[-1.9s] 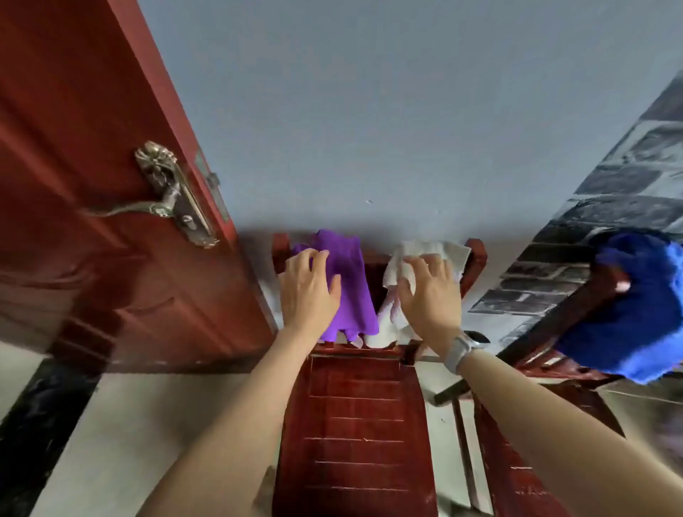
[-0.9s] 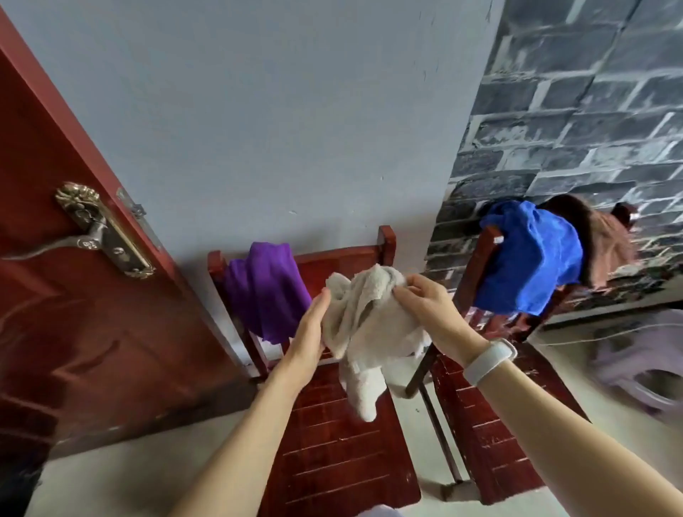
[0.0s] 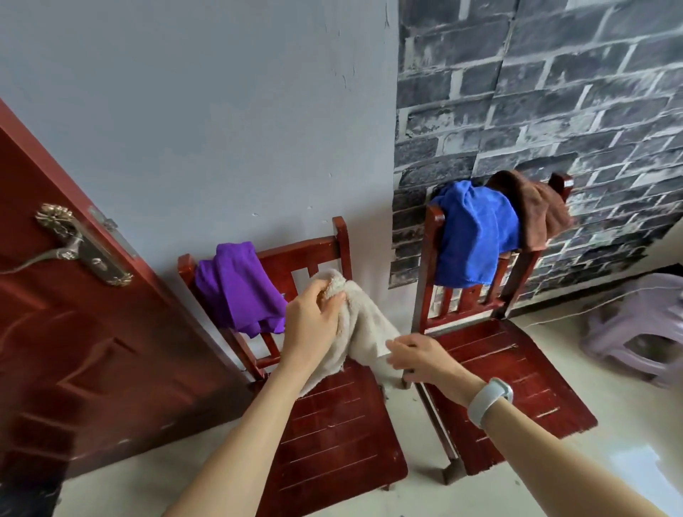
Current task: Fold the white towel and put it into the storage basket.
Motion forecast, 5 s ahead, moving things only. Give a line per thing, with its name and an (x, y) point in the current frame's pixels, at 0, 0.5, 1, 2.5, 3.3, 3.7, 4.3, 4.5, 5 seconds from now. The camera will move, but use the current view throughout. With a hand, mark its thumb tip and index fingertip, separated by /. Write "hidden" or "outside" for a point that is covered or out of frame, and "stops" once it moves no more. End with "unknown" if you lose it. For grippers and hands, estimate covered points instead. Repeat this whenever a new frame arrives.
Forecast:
white towel: (352, 330) (340, 339) (342, 366) (353, 362) (337, 352) (342, 380) (337, 405) (332, 410) (316, 358)
left hand: (338, 288)/(334, 275) (292, 290)/(289, 280) (291, 327)/(297, 325) (329, 349)/(315, 334) (281, 343)/(282, 332) (271, 354)/(269, 341) (253, 415)/(236, 417) (254, 392)/(256, 400) (235, 378)/(243, 368)
right hand: (386, 336)/(389, 340) (394, 292)/(389, 288) (397, 289)/(384, 279) (410, 322)/(409, 315) (431, 322)/(419, 306) (437, 325)/(423, 320) (426, 390)/(429, 401) (424, 372)/(418, 388) (397, 349)/(383, 340)

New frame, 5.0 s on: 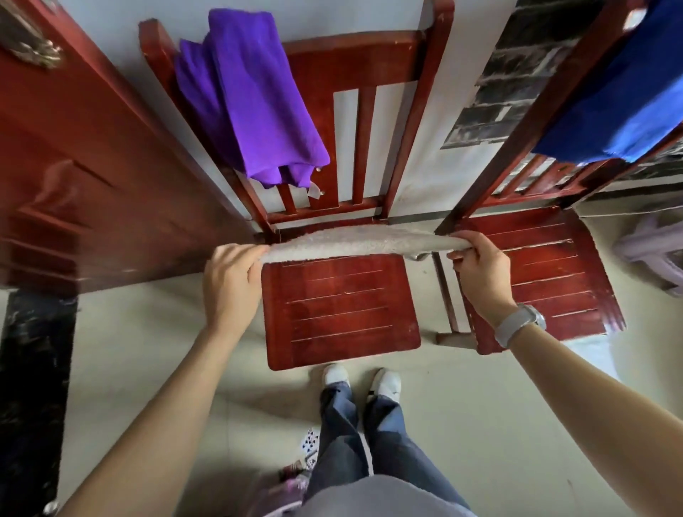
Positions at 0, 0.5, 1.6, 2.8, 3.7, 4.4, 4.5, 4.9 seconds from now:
white towel: (361, 244) (346, 302) (346, 317) (345, 293) (344, 296) (342, 301) stops
left hand: (252, 256)/(262, 244) (279, 359)/(287, 356) (299, 265)/(296, 261) (282, 242)/(283, 238) (289, 331)/(297, 328) (313, 316)/(313, 307) (321, 308)/(321, 293) (327, 293)/(322, 272)
right hand: (472, 249)/(453, 234) (418, 353)/(406, 347) (393, 260)/(392, 255) (403, 232)/(405, 232) (409, 312)/(408, 311) (392, 312)/(385, 302) (381, 303)/(373, 289) (357, 288)/(353, 269)

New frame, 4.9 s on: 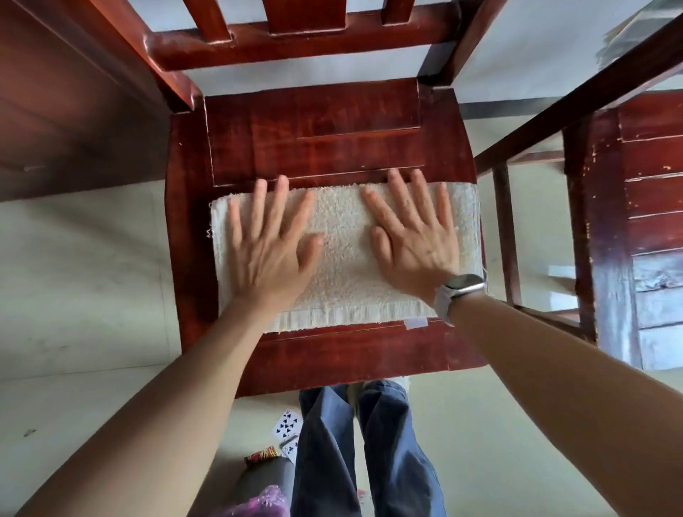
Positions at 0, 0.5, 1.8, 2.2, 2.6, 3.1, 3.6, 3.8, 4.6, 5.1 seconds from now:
white towel: (345, 256) (351, 255) (295, 253) (292, 261) (283, 264) (285, 259) (285, 259) (282, 265) (353, 255) (515, 362)
left hand: (314, 235)/(304, 188) (311, 246)/(298, 196) (228, 265)/(244, 260) (259, 284)/(247, 268) (216, 294)/(211, 281) (252, 256)/(235, 210) (261, 248)/(260, 182) (246, 216)/(247, 196) (292, 230)/(298, 241) (406, 305)/(396, 284)
right hand: (378, 227)/(372, 185) (454, 189)/(463, 185) (276, 241)/(262, 227) (262, 187)/(270, 161) (216, 192)/(223, 180) (297, 246)/(287, 199) (318, 275)/(342, 237) (314, 288)/(337, 282) (404, 242)/(408, 247) (659, 351)/(657, 318)

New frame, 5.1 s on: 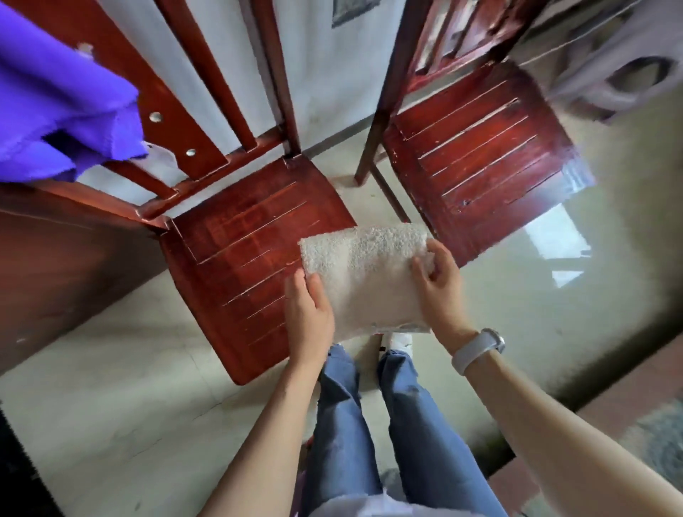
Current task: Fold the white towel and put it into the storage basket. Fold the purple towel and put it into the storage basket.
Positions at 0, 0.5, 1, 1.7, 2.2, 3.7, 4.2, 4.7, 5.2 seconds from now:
white towel: (368, 281) outside outside outside outside outside outside hidden hidden
left hand: (309, 277)/(307, 271) outside outside outside outside outside outside outside outside
right hand: (409, 253)/(413, 239) outside outside outside outside outside outside outside outside

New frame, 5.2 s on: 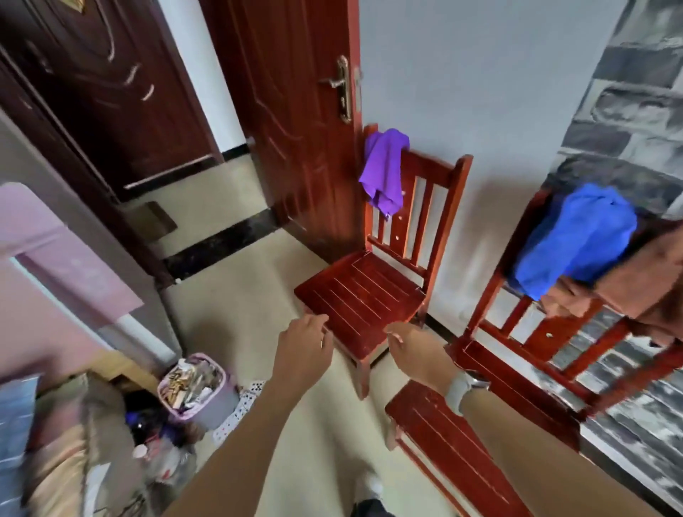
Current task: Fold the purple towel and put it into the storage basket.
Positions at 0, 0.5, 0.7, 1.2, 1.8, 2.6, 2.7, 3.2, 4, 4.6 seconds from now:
purple towel: (384, 171) (384, 171) (384, 171) (385, 173) (398, 183) (402, 208) (402, 207) (383, 183) (397, 193) (406, 200)
left hand: (326, 321)/(324, 305) (311, 199)/(313, 196) (322, 173)/(324, 169) (345, 138)/(351, 135) (393, 104)/(399, 109) (405, 110)/(404, 122) (401, 107)/(400, 120) (389, 96)/(388, 101) (369, 116)/(374, 117) (387, 126)/(390, 132)
right hand: (391, 325)/(382, 320) (359, 205)/(353, 205) (369, 172)/(370, 170) (379, 135)/(388, 134) (412, 111)/(416, 107) (413, 145)/(416, 144) (414, 136)/(416, 137) (382, 128)/(387, 127) (435, 131)/(439, 126) (432, 127)/(450, 115)

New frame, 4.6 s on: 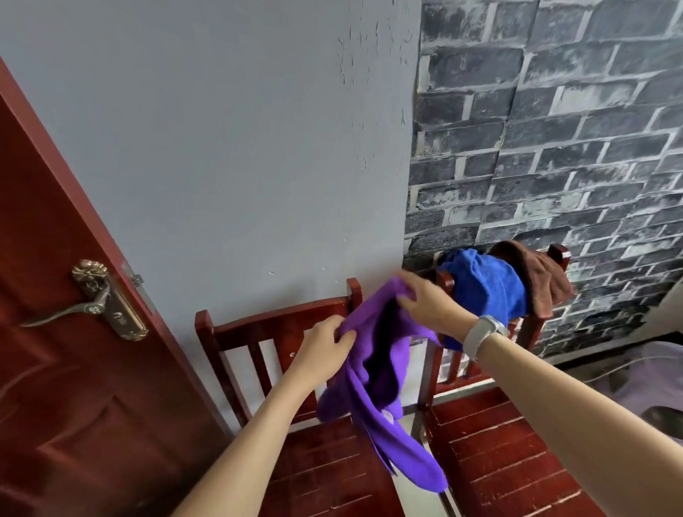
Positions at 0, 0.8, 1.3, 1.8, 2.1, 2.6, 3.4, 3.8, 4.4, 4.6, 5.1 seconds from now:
purple towel: (376, 373) (354, 381) (362, 428) (334, 391) (327, 370) (300, 424) (253, 434) (276, 435) (298, 427) stops
left hand: (352, 327)/(356, 330) (322, 328)/(299, 297) (357, 335)/(358, 324) (316, 308)/(315, 306) (247, 331)/(251, 321) (315, 347)/(318, 340) (234, 369)/(238, 350) (214, 388)/(212, 375) (236, 388)/(235, 378) (211, 390)/(207, 387) (204, 403)/(211, 393)
right hand: (401, 295)/(395, 272) (369, 350)/(365, 346) (374, 358)/(377, 343) (345, 376)/(345, 366) (385, 314)/(379, 309) (337, 401)/(334, 392) (278, 413)/(279, 417) (307, 377)/(310, 361) (402, 386)/(395, 380) (390, 371)/(391, 374) (389, 365)/(391, 364)

